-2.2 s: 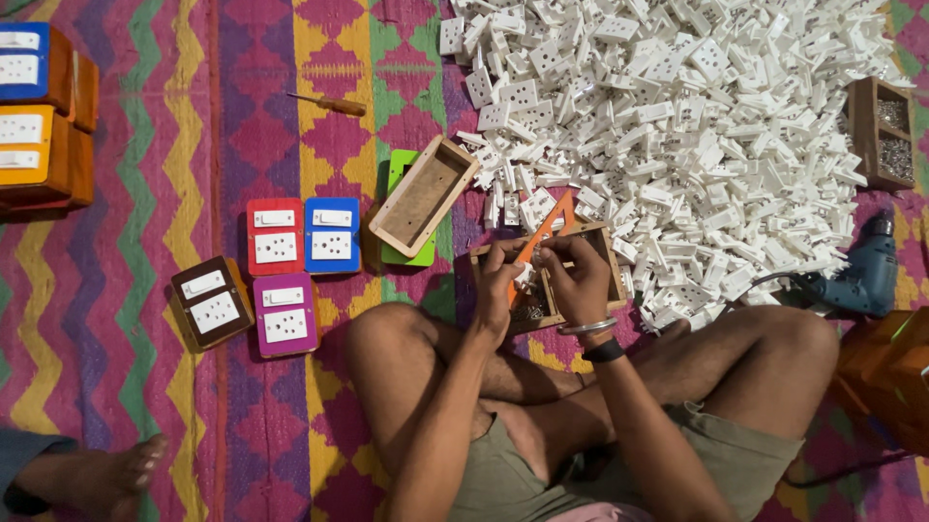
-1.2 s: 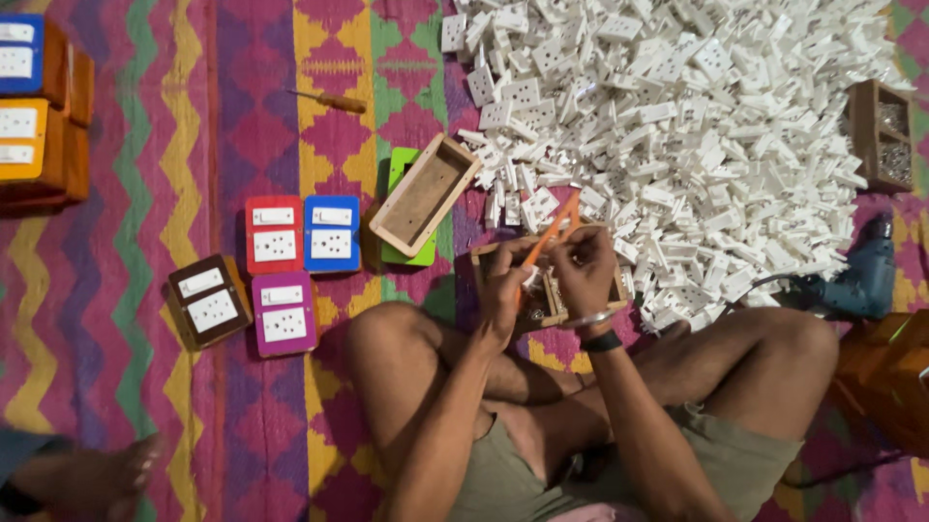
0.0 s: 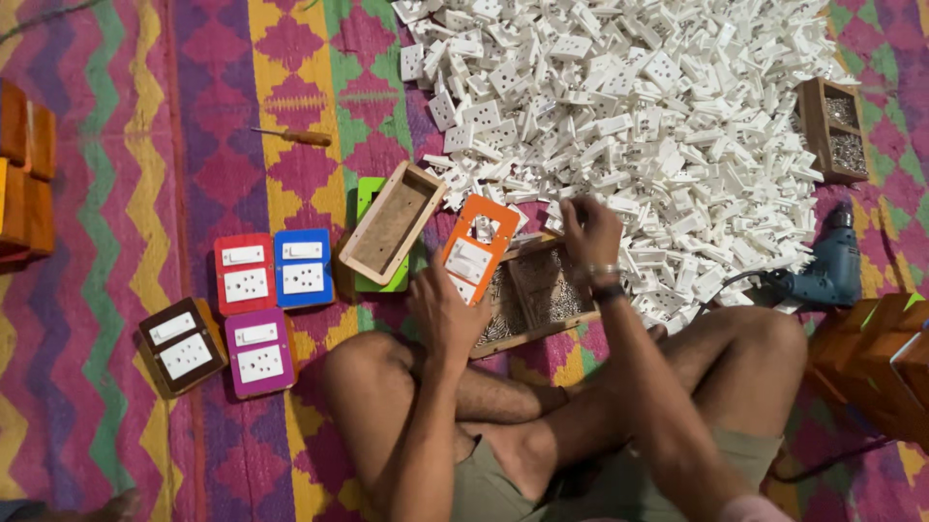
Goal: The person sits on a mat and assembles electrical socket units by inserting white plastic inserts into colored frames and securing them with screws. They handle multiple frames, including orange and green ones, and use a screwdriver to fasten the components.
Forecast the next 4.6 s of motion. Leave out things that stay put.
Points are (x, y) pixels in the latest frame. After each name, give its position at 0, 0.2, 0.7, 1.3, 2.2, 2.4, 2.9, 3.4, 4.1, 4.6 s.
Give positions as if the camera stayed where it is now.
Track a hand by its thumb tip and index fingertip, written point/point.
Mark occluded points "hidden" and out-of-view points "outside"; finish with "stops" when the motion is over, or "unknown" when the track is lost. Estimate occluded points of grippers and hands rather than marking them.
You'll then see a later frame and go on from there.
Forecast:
orange faceplate: (475, 249) (477, 252) (481, 251) (501, 267) (496, 272) (482, 266) (485, 268) (489, 266) (494, 269) (499, 265)
white socket insert: hidden hidden (649, 67) (555, 210) (513, 259) (499, 250) (502, 253) (506, 253) (512, 257) (513, 252)
left hand: (484, 294)/(438, 248) (485, 292)/(439, 250) (488, 292)/(444, 249) (481, 296)/(463, 249) (475, 308)/(460, 256) (476, 299)/(447, 255) (472, 304)/(448, 253) (473, 304)/(452, 254) stops
right hand: (563, 204)/(568, 205) (570, 188)/(562, 163) (612, 91)/(630, 70) (570, 207)/(573, 193) (534, 287)/(538, 280) (492, 345)/(492, 326) (501, 334)/(489, 318) (524, 304)/(516, 296) (531, 271)/(527, 269) (526, 263)/(545, 249)

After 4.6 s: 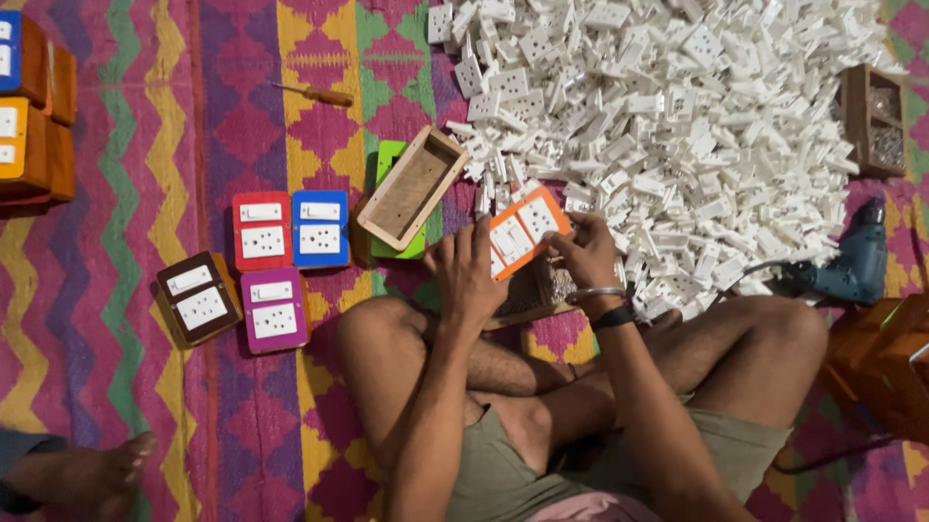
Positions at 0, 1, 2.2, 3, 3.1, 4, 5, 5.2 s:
orange faceplate: (523, 232) (514, 238) (520, 247) (547, 266) (549, 269) (503, 253) (512, 255) (512, 256)
white socket insert: (539, 219) (532, 225) (540, 235) (556, 252) (558, 255) (513, 218) (524, 222) (524, 222)
left hand: (506, 273)/(482, 216) (496, 270)/(480, 217) (496, 277)/(491, 223) (529, 306)/(558, 257) (529, 312)/(562, 265) (499, 257)/(509, 223) (505, 264)/(519, 246) (505, 263)/(522, 249)
right hand: (550, 232)/(570, 219) (556, 248)/(552, 240) (536, 222)/(548, 215) (564, 228)/(557, 225) (564, 230)/(557, 229) (555, 286)/(549, 281) (545, 231)/(540, 225) (545, 229)/(541, 225)

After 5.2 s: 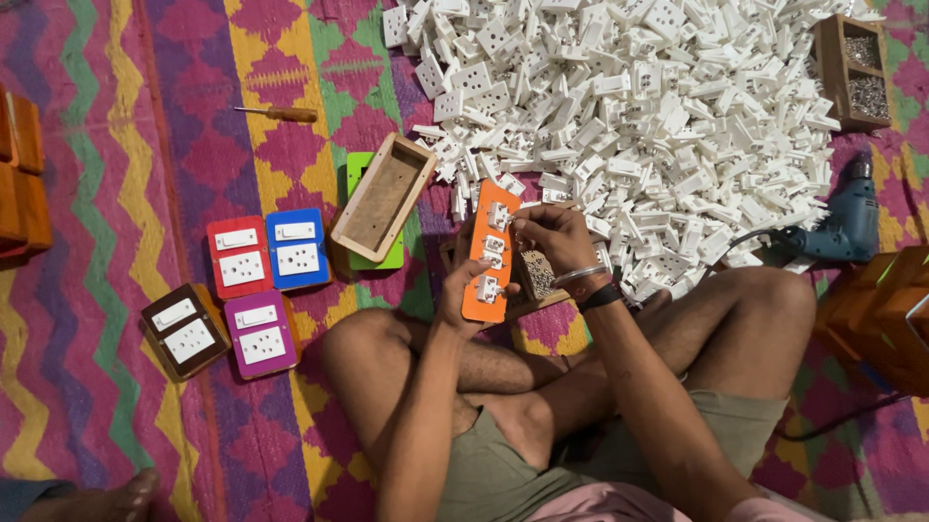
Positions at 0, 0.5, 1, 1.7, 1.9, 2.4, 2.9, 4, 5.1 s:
white socket insert: (499, 218) (495, 216) (498, 215) (499, 216) (501, 217) (494, 216) (490, 219) (507, 222) (516, 233)
left hand: (483, 260)/(501, 245) (472, 258)/(495, 240) (474, 260)/(498, 242) (474, 261)/(498, 243) (472, 263)/(497, 244) (467, 261)/(495, 241) (466, 262)/(494, 237) (495, 268)/(488, 230) (505, 278)/(494, 223)
right hand: (520, 222)/(516, 219) (516, 223)/(519, 217) (519, 223)/(522, 218) (516, 223)/(526, 218) (516, 225)/(524, 219) (514, 259)/(519, 206) (516, 268)/(512, 228) (542, 278)/(542, 274) (522, 225)/(537, 216)

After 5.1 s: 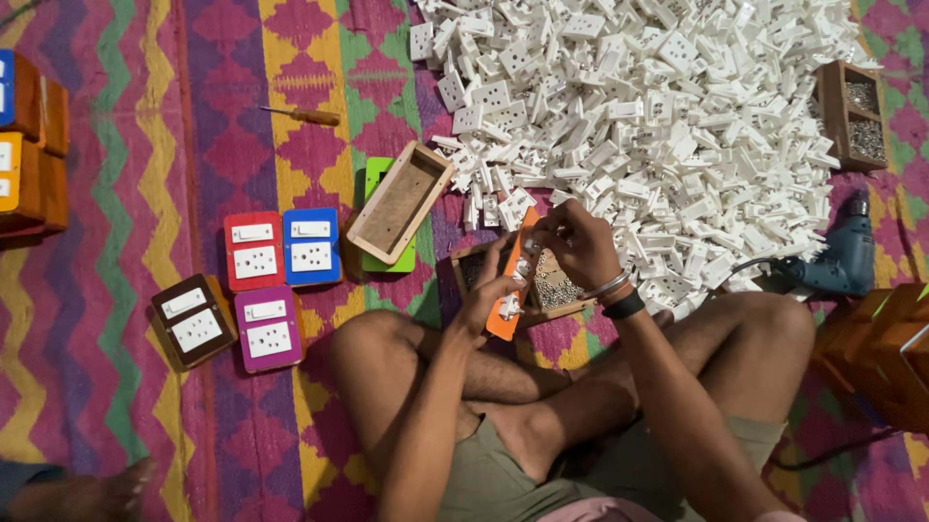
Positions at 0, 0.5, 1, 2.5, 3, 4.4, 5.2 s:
orange faceplate: (512, 274) (511, 274) (514, 275) (520, 279) (522, 277) (267, 125) (170, 195)
green faceplate: (389, 215) (389, 215) (389, 215) (389, 215) (389, 215) (389, 215) (422, 204)
wooden box with dark bottom: (401, 202) (401, 202) (401, 202) (401, 202) (401, 202) (278, 138) (181, 200)
light wooden box: hidden hidden hidden hidden hidden (457, 227) (404, 219)
white socket insert: (530, 242) (529, 242) (530, 244) (539, 249) (541, 244) (266, 109) (162, 160)
left hand: (517, 285)/(508, 232) (514, 282)/(510, 232) (516, 283)/(511, 233) (524, 294)/(521, 239) (528, 286)/(524, 239) (308, 155)/(255, 104) (440, 228)/(389, 185)
right hand: (536, 234)/(552, 226) (535, 235)/(537, 225) (529, 234)/(534, 228) (540, 234)/(559, 234) (561, 227)/(573, 225) (638, 300)/(641, 295) (600, 284)/(605, 275)

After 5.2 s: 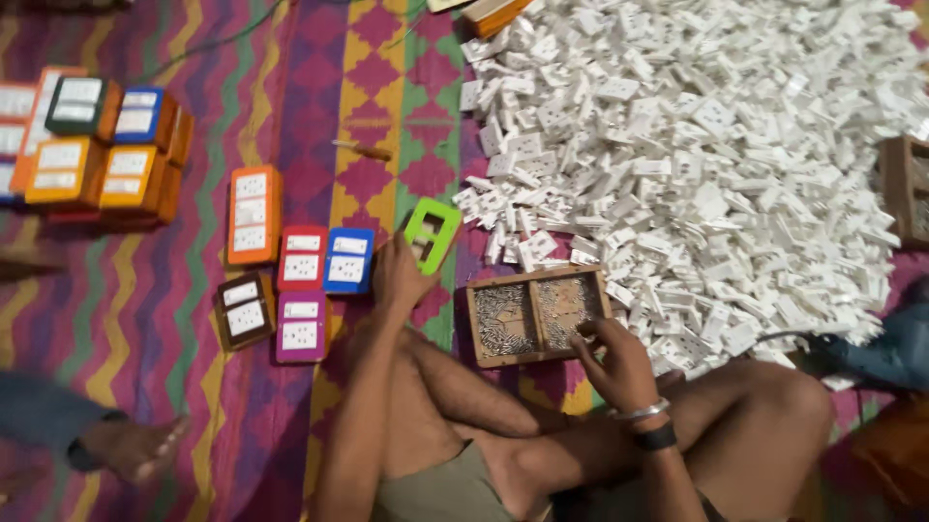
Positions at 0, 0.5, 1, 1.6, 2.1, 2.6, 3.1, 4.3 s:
green faceplate: (427, 241) (573, 299) (485, 257) (476, 252) (439, 246) (451, 238) (450, 249) (455, 248)
white socket insert: hidden hidden hidden (461, 270) (429, 273) (435, 261) (441, 270) (452, 271)
left hand: (438, 264)/(395, 221) (517, 297)/(513, 261) (436, 256)/(468, 246) (462, 264)/(477, 248) (413, 253)/(433, 236) (416, 245)/(444, 237) (424, 252)/(447, 238) (443, 250)/(459, 235)
right hand: (573, 339)/(581, 331) (608, 291)/(598, 281) (519, 150)/(512, 131) (472, 281)/(485, 278) (496, 182)/(498, 166) (483, 312)/(485, 299) (470, 323)/(464, 313) (470, 286)/(473, 284)

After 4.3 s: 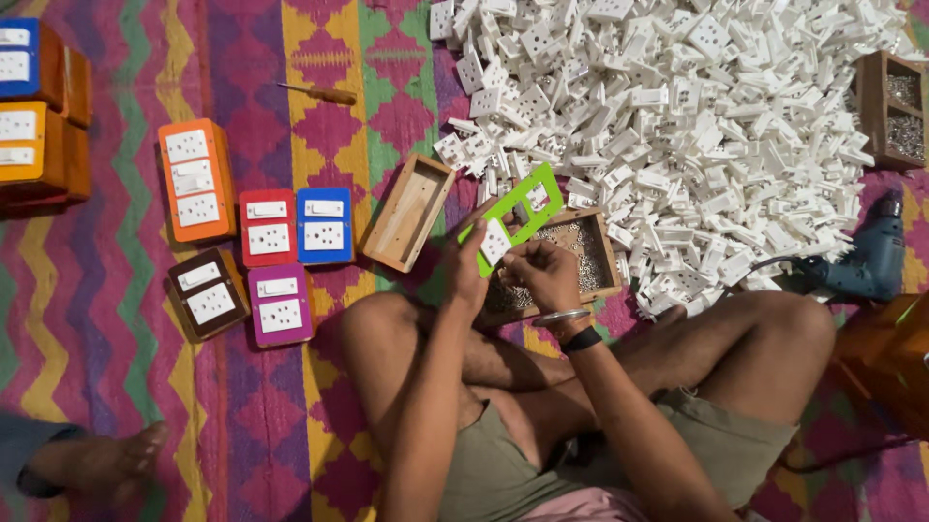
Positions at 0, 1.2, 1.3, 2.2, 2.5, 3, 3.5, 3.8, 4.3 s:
green faceplate: (512, 219) (520, 215) (520, 215) (525, 224) (525, 223) (535, 229) stops
white socket insert: (493, 242) (504, 239) (503, 239) (503, 246) (501, 245) (505, 247) (511, 252) (513, 253) hidden
left hand: (484, 219)/(496, 198) (495, 223)/(506, 200) (491, 222)/(503, 199) (485, 228)/(506, 212) (480, 224)/(505, 214) (485, 227)/(510, 216) (498, 235)/(517, 217) (499, 236)/(516, 218) (507, 236)/(523, 220)
right hand: (510, 255)/(511, 253) (524, 255)/(524, 250) (521, 252)/(524, 249) (508, 259)/(516, 262) (514, 256)/(525, 263) (528, 258)/(527, 243) (522, 239)/(518, 233) (519, 236)/(515, 237) (518, 239)/(523, 232)

